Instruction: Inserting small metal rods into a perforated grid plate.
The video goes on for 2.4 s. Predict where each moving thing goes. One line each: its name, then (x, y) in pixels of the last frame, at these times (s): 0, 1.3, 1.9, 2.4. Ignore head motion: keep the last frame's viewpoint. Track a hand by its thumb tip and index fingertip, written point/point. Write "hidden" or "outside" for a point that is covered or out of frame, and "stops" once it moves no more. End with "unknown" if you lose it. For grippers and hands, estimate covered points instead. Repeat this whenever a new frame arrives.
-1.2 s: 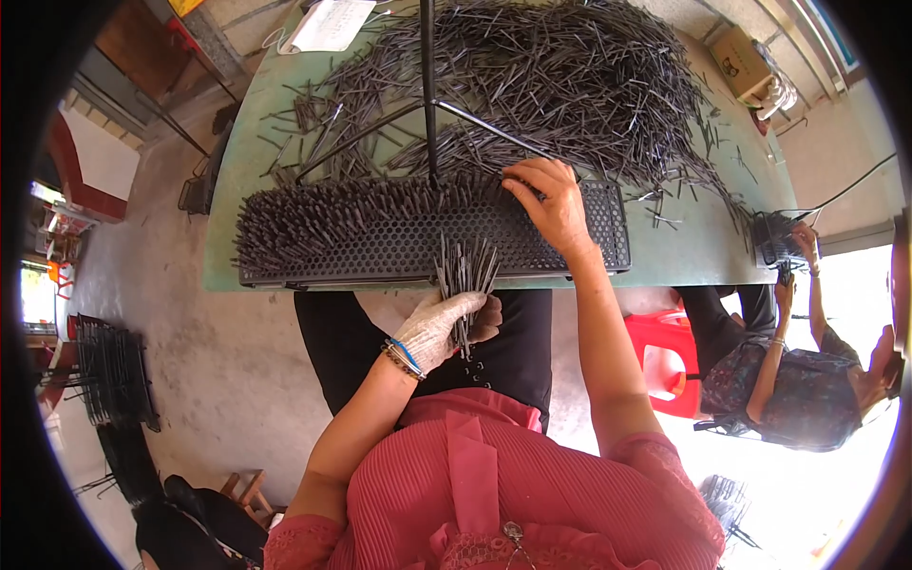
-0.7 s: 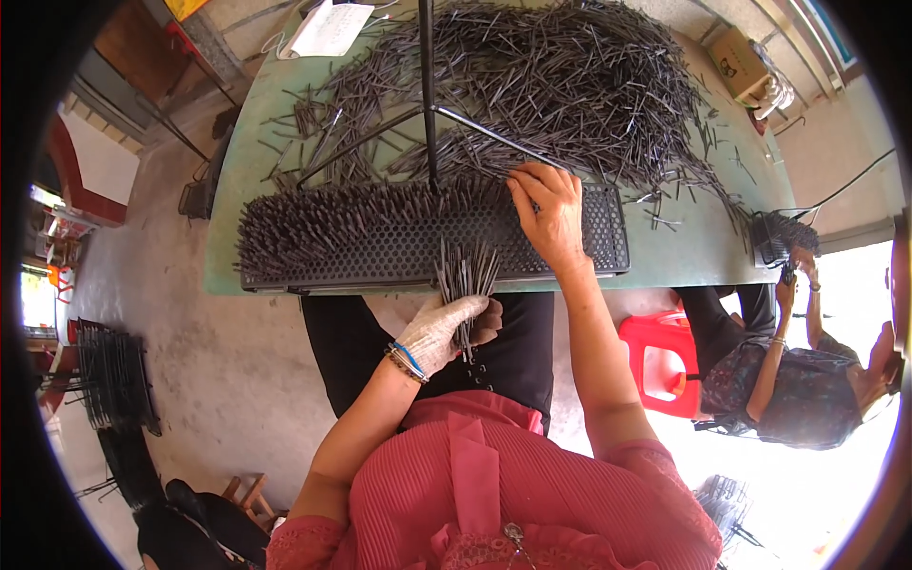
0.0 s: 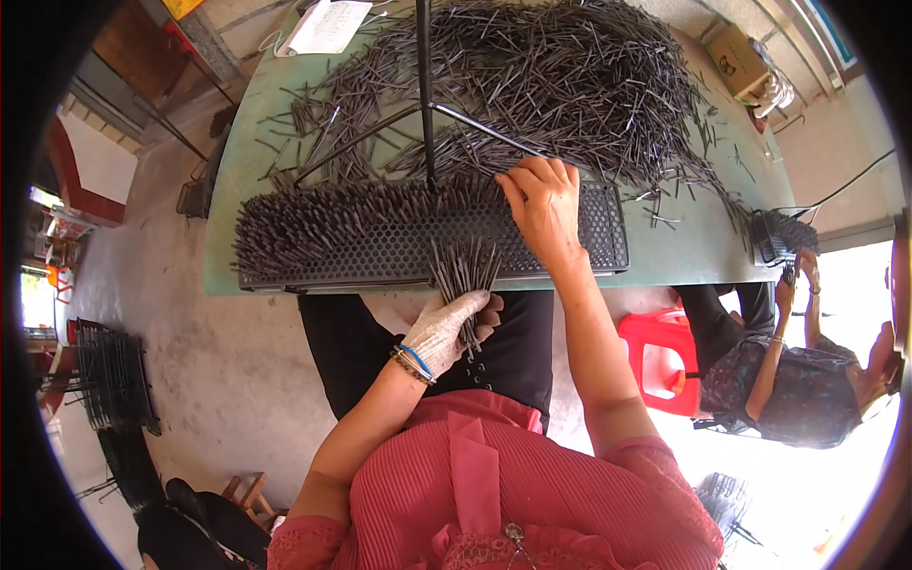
few thin dark metal rods: hidden (514, 242) (549, 175) (521, 183)
right hand: (505, 179)/(512, 176) (534, 207)/(526, 206) (547, 168)/(547, 160) (530, 182)/(529, 169)

